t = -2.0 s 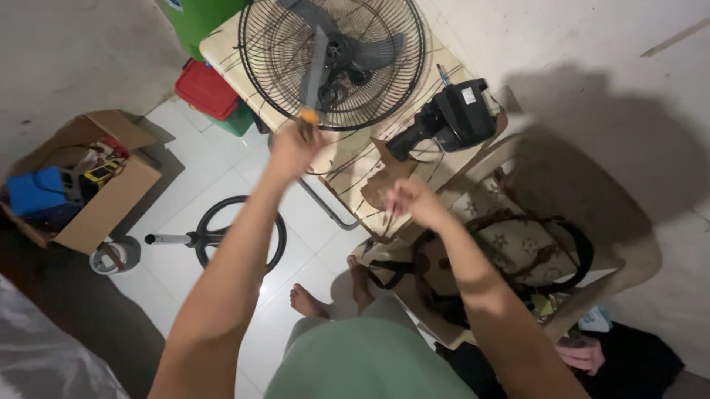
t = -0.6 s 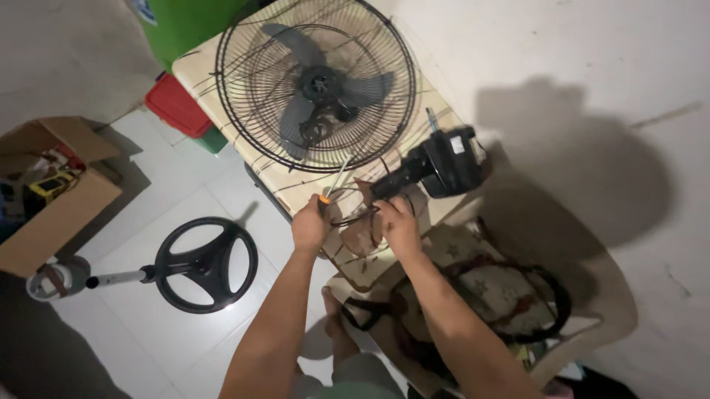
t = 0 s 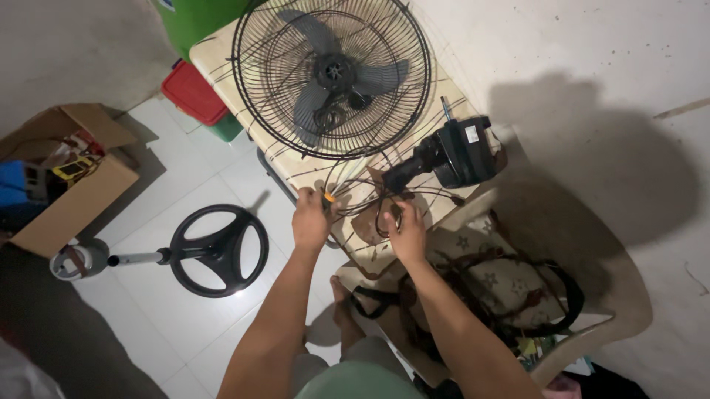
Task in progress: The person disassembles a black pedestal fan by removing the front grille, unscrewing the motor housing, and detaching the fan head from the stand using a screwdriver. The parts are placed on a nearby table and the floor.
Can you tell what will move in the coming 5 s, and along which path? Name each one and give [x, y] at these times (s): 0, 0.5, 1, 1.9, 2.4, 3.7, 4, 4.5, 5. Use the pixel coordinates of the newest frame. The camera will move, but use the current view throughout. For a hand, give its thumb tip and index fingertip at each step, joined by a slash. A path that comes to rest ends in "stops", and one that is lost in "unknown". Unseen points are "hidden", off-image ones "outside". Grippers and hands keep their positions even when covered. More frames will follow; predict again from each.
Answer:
orange and black screwdriver: [333, 192] [282, 240] [171, 364] [196, 321] [202, 325] stops
black power cord: [379, 202] [378, 226] [378, 226] hidden hidden hidden hidden hidden hidden
fan stand with round black base and chrome pole: [197, 253] [197, 253] [197, 253] [197, 253] [201, 304] [214, 310] [209, 315] stops
black locking collar: [164, 256] [164, 256] [164, 256] [164, 256] [164, 256] [192, 316] [186, 320] [189, 327] [188, 329]
left hand: [340, 205]/[323, 195] [293, 248]/[283, 249] [184, 378]/[182, 366] [207, 325]/[205, 327] [199, 308]/[189, 306] [220, 287]/[214, 283] [213, 287]/[203, 289] [214, 300]/[197, 286] [218, 301]/[189, 289]
right hand: [387, 214]/[400, 202] [333, 242]/[331, 237] [239, 333]/[236, 330] [218, 300]/[218, 294] [222, 293]/[222, 287] [217, 277]/[217, 268] [215, 288]/[215, 282] [221, 273]/[219, 269] [215, 279]/[214, 272]

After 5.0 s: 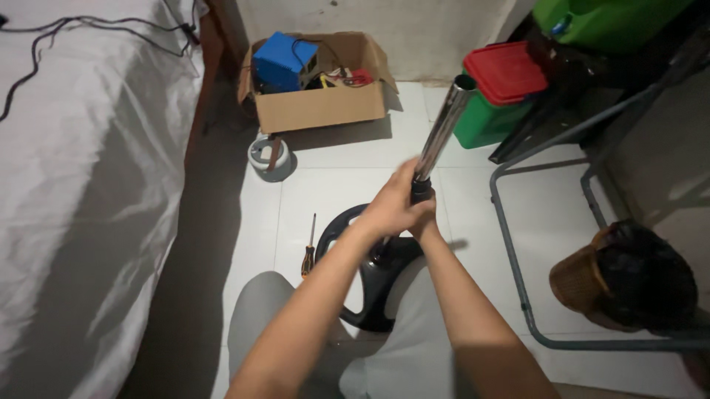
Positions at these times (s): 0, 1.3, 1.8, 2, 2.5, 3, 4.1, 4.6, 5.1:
left hand: [429, 202]/[416, 157] [430, 203]/[417, 162] [437, 205]/[409, 165] [427, 207]/[418, 159] [425, 206]/[410, 162] [422, 209]/[399, 171] [424, 205]/[416, 157] [421, 200]/[416, 155] [420, 202]/[416, 148]

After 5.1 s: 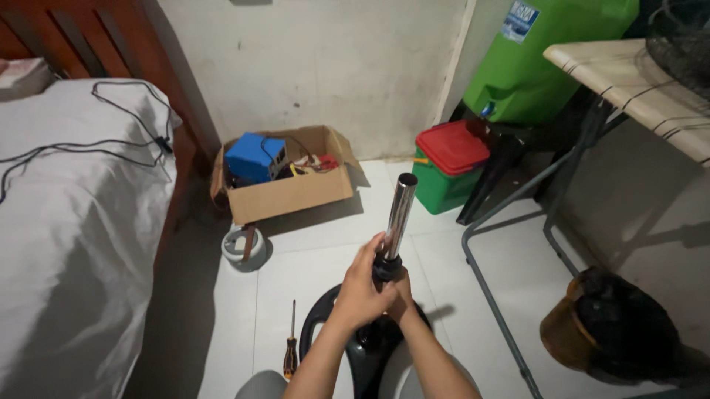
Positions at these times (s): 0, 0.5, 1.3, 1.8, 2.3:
black locking collar: [386, 267] [387, 265] [387, 254] [393, 170] [326, 251]
left hand: [393, 283]/[380, 235] [396, 279]/[381, 233] [408, 264]/[384, 235] [415, 189]/[386, 160] [337, 254]/[326, 239]
right hand: [371, 273]/[371, 270] [369, 272]/[369, 269] [365, 273]/[368, 263] [360, 269]/[363, 269] [364, 261]/[372, 272]

